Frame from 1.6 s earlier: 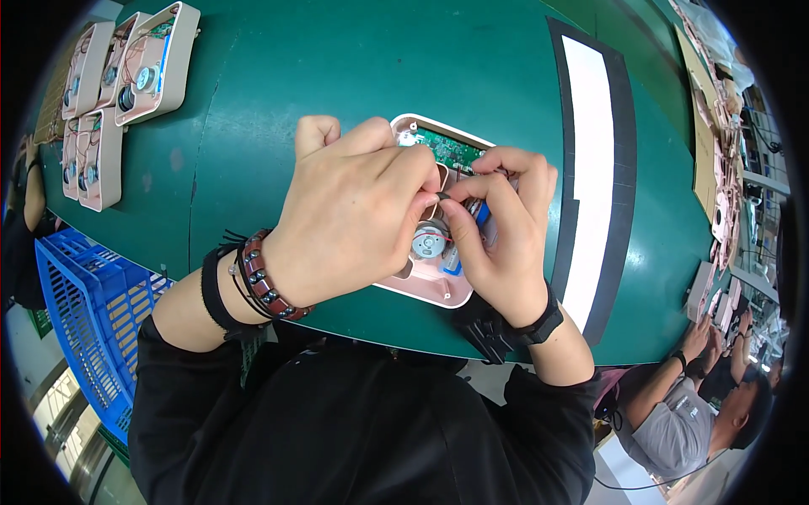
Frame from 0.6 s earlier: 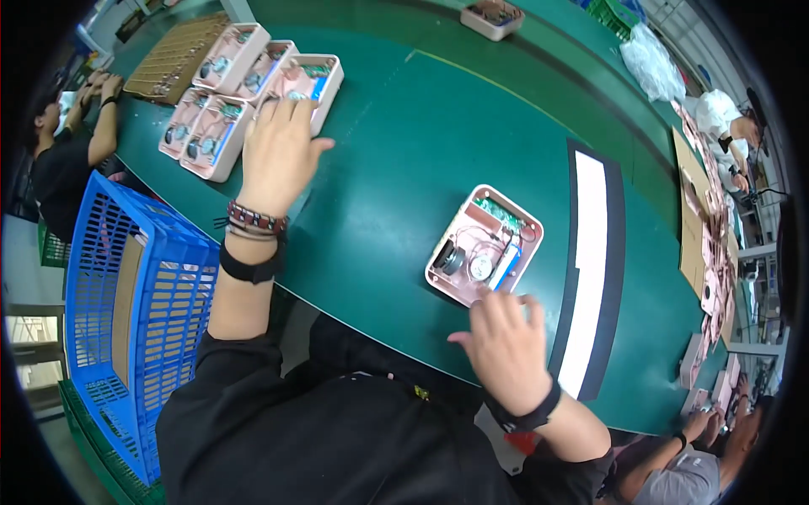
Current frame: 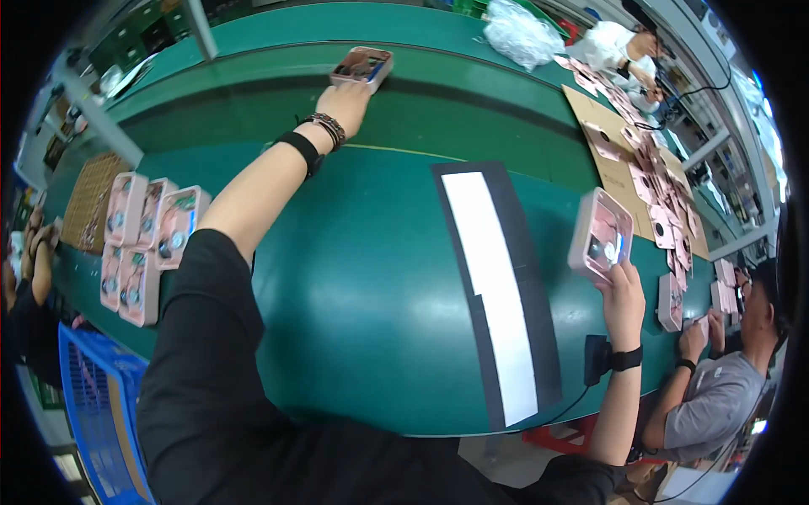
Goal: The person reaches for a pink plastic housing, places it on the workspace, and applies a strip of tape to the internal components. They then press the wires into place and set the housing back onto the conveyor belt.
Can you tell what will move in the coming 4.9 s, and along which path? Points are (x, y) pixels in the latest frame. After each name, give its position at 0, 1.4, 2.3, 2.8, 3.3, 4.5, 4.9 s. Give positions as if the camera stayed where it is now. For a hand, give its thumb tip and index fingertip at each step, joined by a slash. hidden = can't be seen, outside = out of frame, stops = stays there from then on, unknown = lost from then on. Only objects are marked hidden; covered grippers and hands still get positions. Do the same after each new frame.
pink plastic housing with electronics: (602, 236) (623, 281) stops
pink plastic housing with electronics: (363, 68) (374, 351) stops
black tape strip: hidden hidden hidden (425, 278) (390, 294) (381, 339) (377, 339)
left hand: (360, 109)/(367, 87) (368, 363)/(357, 346) (367, 336)/(354, 325) (361, 340)/(361, 335) (360, 339)/(362, 332) unknown
right hand: (600, 287)/(610, 281) (485, 306)/(488, 291) (515, 280)/(519, 277) (396, 337)/(397, 297) (385, 349)/(372, 310) (393, 339)/(391, 331) (395, 334)/(393, 322)

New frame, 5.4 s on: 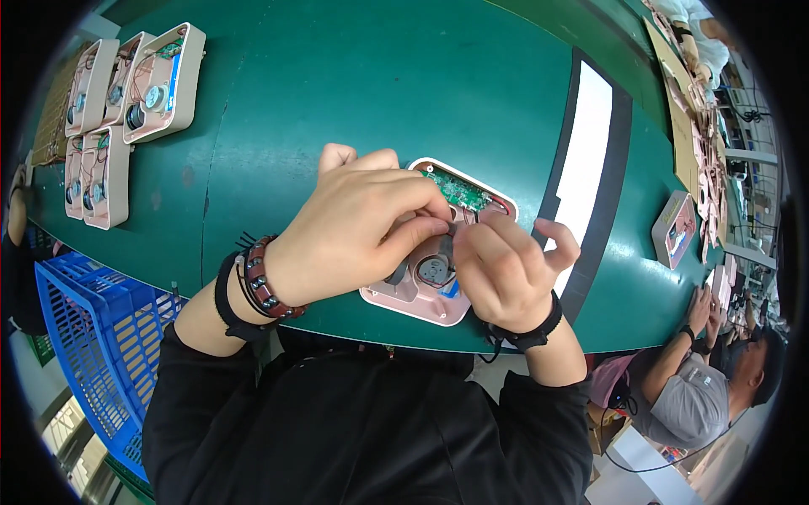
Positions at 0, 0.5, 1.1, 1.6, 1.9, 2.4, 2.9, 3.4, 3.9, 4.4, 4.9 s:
black tape strip: (454, 227) (452, 234) (452, 236) (453, 238) (446, 240) (449, 238) (450, 249) (446, 248) (442, 247) (442, 219) hidden
left hand: (427, 230)/(426, 222) (434, 232)/(427, 230) (428, 242)/(423, 235) (433, 237)/(435, 232) (427, 239)/(432, 239) (428, 236)/(426, 235) (432, 251)/(423, 245) (435, 246)/(425, 241) (426, 240)/(421, 245) (424, 215)/(422, 218) (410, 206)/(418, 193)
right hand: (461, 250)/(460, 253) (454, 243)/(463, 232) (456, 243)/(459, 227) (458, 241)/(465, 232) (456, 241)/(456, 238) (451, 241)/(459, 232) (449, 243)/(457, 235) (447, 244)/(461, 239) (443, 251)/(459, 242) (452, 228)/(459, 226) (457, 228)/(462, 212)

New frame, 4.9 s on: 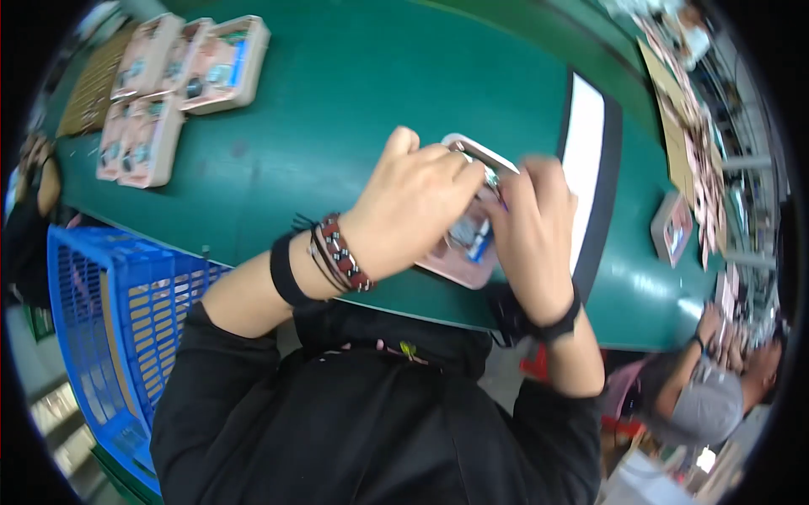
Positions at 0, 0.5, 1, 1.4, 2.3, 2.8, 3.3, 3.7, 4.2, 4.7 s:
pink plastic housing with electronics: (465, 212) (550, 162) (670, 195) (666, 204) stops
pink plastic housing with electronics: (225, 66) (239, 65) (455, 144) (485, 152) (482, 190) stops
black tape strip: hidden hidden hidden hidden (566, 216) (566, 144) (501, 109) (490, 110) (490, 108) (486, 181)
left hand: (450, 190)/(459, 177) (266, 92)/(266, 87) (460, 229)/(469, 215) (464, 237)/(484, 219) (434, 215)/(438, 186) (446, 183)/(451, 153) (449, 170)/(458, 155) (461, 183)/(463, 170) stops
right hand: (489, 213)/(494, 196) (543, 233)/(551, 230) (642, 214)/(650, 203) (548, 218)/(562, 199) (566, 219)/(578, 215) (538, 219)/(560, 142) (481, 181)/(497, 115) (486, 180)/(497, 114) (487, 176)/(498, 115) (501, 178)/(507, 165)

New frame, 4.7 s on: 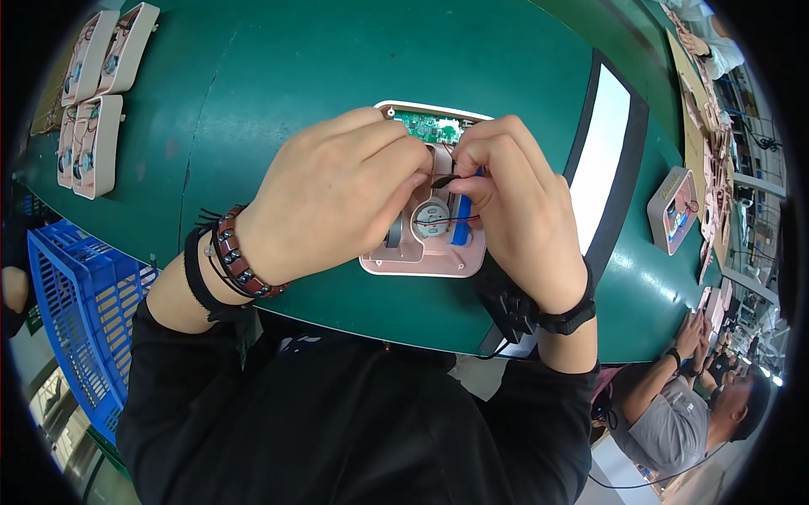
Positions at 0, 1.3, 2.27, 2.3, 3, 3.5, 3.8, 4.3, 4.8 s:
black tape strip: (442, 181) (447, 175) (444, 182) (444, 183) (450, 186) (444, 193) (436, 197) (434, 180) (430, 176)
left hand: (409, 183)/(407, 173) (413, 174)/(420, 166) (411, 181)/(415, 178) (411, 182)/(414, 179) (427, 194)/(418, 189) (422, 194)/(417, 191) (413, 196)/(412, 190) (415, 182)/(407, 177) (407, 178)/(405, 169)
right hand: (466, 175)/(471, 162) (464, 196)/(466, 186) (450, 188)/(452, 172) (450, 188)/(451, 172) (457, 192)/(461, 181) (454, 188)/(462, 191) (444, 197)/(455, 192) (442, 185)/(450, 174) (442, 177)/(447, 173)

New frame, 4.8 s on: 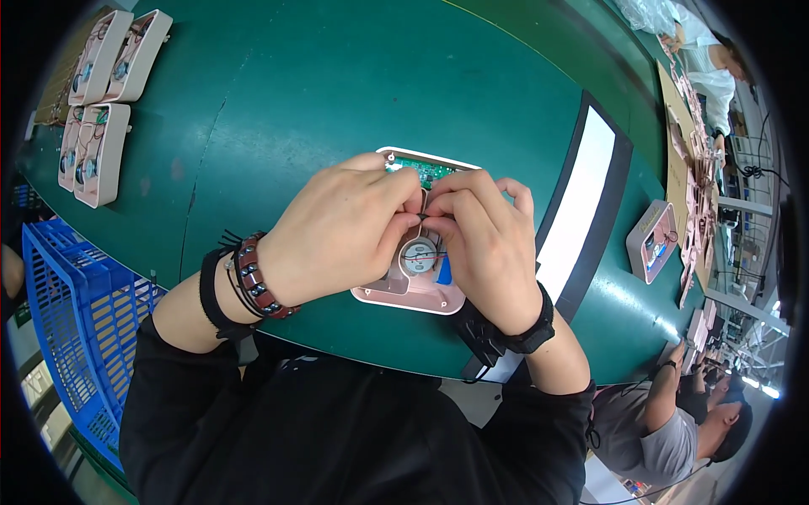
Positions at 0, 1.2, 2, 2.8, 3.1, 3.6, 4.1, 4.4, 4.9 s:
pink plastic housing with electronics: (421, 231) (530, 181) (651, 245) stops
pink plastic housing with electronics: hidden outside (501, 111) (443, 252) stops
black tape strip: hidden hidden hidden hidden (532, 263) (586, 197) (460, 218) (474, 178) (494, 165)
left hand: (401, 217)/(400, 211) outside (443, 157)/(467, 134) (419, 298)/(414, 268) (413, 272)/(400, 246) (414, 259)/(409, 246) (408, 242)/(412, 230) (415, 252)/(418, 227) (428, 273)/(433, 255)
right hand: (433, 218)/(438, 215) (503, 262)/(518, 258) (548, 256)/(562, 244) (529, 268)/(543, 264) (539, 267)/(548, 260) (550, 265)/(574, 220) (443, 274)/(446, 231) (443, 252)/(467, 196) (441, 256)/(484, 178)

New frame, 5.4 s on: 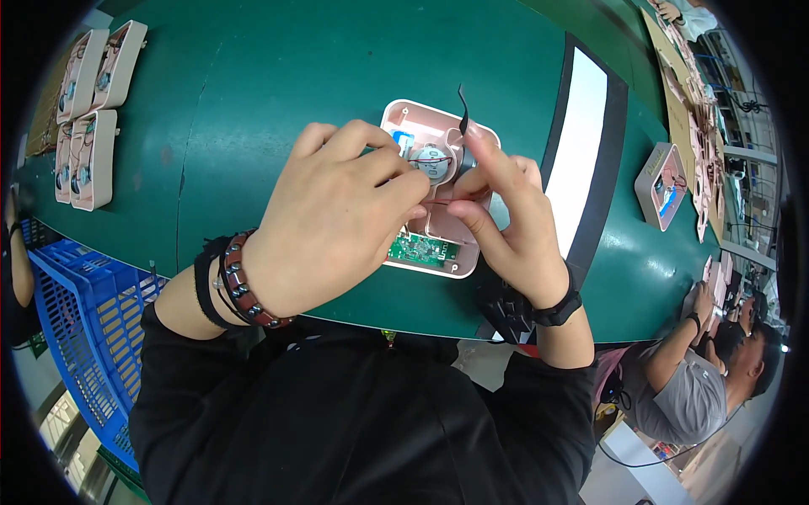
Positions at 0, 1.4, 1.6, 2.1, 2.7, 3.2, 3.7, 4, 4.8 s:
black tape strip: (464, 109) (437, 211) (437, 209) (442, 213) (446, 208) (443, 209) (441, 210) (444, 210) (442, 218)
left hand: (398, 207)/(405, 194) (405, 208)/(407, 207) (404, 207)/(408, 205) (405, 206)/(408, 200) (415, 216)/(423, 207) (412, 215)/(419, 209) (406, 215)/(414, 210) (416, 211)/(419, 208) (419, 215)/(412, 217)
right hand: (456, 201)/(459, 118) (449, 203)/(458, 196) (449, 213)/(457, 198) (456, 212)/(451, 199) (452, 228)/(450, 220) (451, 206)/(459, 185) (433, 217)/(450, 203) (435, 213)/(458, 205) (448, 212)/(458, 210)

